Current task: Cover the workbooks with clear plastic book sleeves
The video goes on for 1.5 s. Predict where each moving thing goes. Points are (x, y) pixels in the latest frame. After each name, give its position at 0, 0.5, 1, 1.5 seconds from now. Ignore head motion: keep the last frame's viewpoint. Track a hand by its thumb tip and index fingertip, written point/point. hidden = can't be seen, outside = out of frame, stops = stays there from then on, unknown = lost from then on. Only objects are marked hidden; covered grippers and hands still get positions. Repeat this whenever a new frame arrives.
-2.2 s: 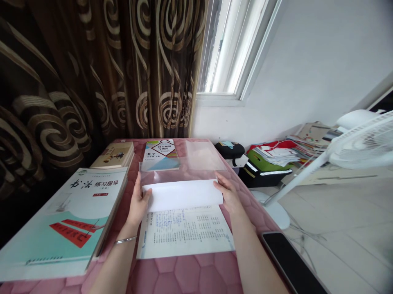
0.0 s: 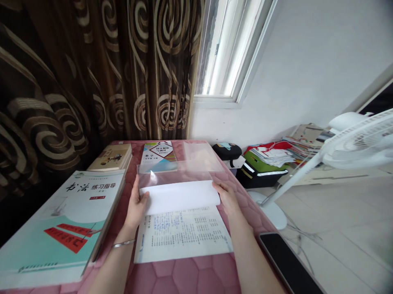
clear plastic book sleeve: (176, 173) (176, 171) (174, 181) (175, 182)
left hand: (148, 191)/(137, 175) (147, 192)/(138, 177) (146, 191)/(140, 180) (145, 195)/(139, 193)

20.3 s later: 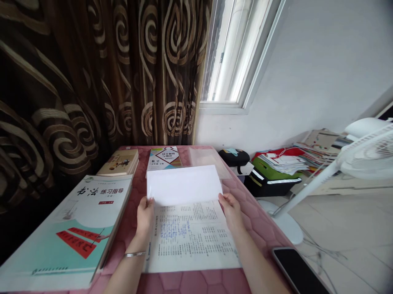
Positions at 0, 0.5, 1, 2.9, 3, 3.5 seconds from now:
open workbook with handwritten notes: (188, 214) (188, 214) (187, 213) (188, 216) (188, 216) (189, 222)
left hand: (154, 197)/(152, 202) (155, 196)/(152, 204) (154, 197)/(151, 205) (197, 255)/(197, 233) (199, 275)/(200, 243) (191, 282)/(198, 273)

